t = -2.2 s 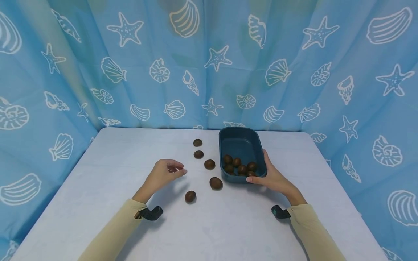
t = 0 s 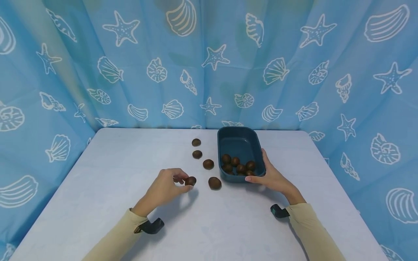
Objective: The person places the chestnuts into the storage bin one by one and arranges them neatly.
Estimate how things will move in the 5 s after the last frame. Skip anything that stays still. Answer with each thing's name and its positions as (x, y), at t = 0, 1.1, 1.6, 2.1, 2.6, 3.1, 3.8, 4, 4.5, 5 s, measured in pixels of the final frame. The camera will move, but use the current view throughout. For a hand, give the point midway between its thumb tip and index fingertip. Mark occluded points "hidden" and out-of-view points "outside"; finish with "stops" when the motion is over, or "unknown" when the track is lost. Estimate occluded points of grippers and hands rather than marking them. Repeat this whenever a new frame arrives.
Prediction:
brown chestnut: (191, 181) (211, 146) (223, 139) (230, 140) (233, 145) (233, 153) stops
left hand: (196, 182) (213, 147) (225, 139) (233, 141) (235, 146) (237, 152) (236, 152) (236, 152) (236, 150) (222, 136)

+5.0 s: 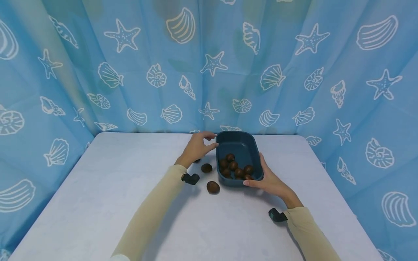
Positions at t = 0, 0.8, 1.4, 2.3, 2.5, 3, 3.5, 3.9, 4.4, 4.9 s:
brown chestnut: (197, 160) (197, 160) (197, 160) (196, 157) (196, 157) (197, 157) (198, 150) (204, 146) (217, 149) (228, 155)
left hand: (220, 140) (199, 144) (198, 153) (200, 157) (200, 157) (200, 157) (201, 150) (207, 146) (220, 149) (229, 154)

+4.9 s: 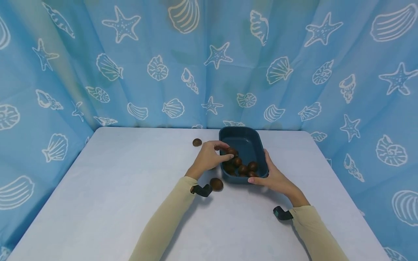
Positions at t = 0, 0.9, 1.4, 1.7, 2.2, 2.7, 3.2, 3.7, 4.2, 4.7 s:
brown chestnut: (233, 152) (242, 159) (243, 161) stops
left hand: (234, 151) (244, 158) (245, 159) (247, 160) (246, 157) (222, 143) (212, 162) (218, 183) (219, 183) (216, 179)

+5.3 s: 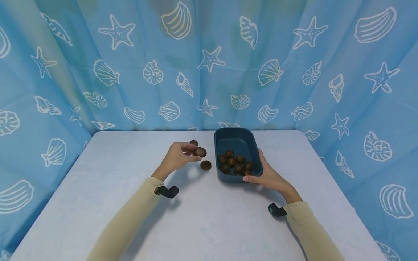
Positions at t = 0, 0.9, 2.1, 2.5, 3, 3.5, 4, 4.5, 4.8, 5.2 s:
large brown chestnut: (201, 152) (214, 134) (226, 144) (226, 148) (227, 150) stops
left hand: (203, 152) (217, 135) (229, 144) (229, 148) (229, 152) (230, 153) (219, 137) (210, 151) (210, 162) (210, 163)

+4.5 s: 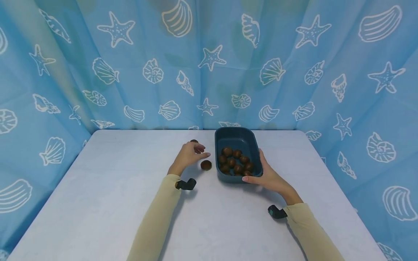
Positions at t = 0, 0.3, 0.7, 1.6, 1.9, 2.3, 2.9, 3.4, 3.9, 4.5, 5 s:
brown chestnut: (206, 165) (207, 164) (206, 163) (205, 148) (207, 144) (215, 143) (228, 145) (235, 152) (238, 157) stops
left hand: (211, 151) (210, 162) (210, 163) (208, 149) (210, 145) (218, 143) (232, 145) (238, 151) (240, 156) (242, 158) (242, 160)

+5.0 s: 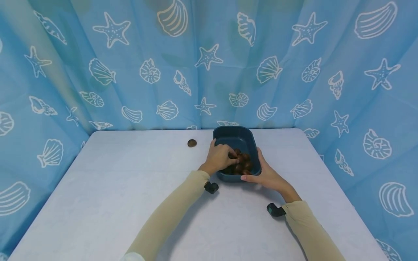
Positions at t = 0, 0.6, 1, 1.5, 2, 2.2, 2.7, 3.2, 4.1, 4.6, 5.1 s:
brown chestnut: (192, 143) (192, 143) (192, 143) (192, 143) (192, 143) (192, 143) (192, 142) (193, 143) (197, 137) (204, 134) (213, 132)
left hand: (240, 158) (238, 152) (222, 134) (198, 132) (193, 137) (193, 139) (196, 142) (197, 143) (199, 138) (206, 135) (216, 133)

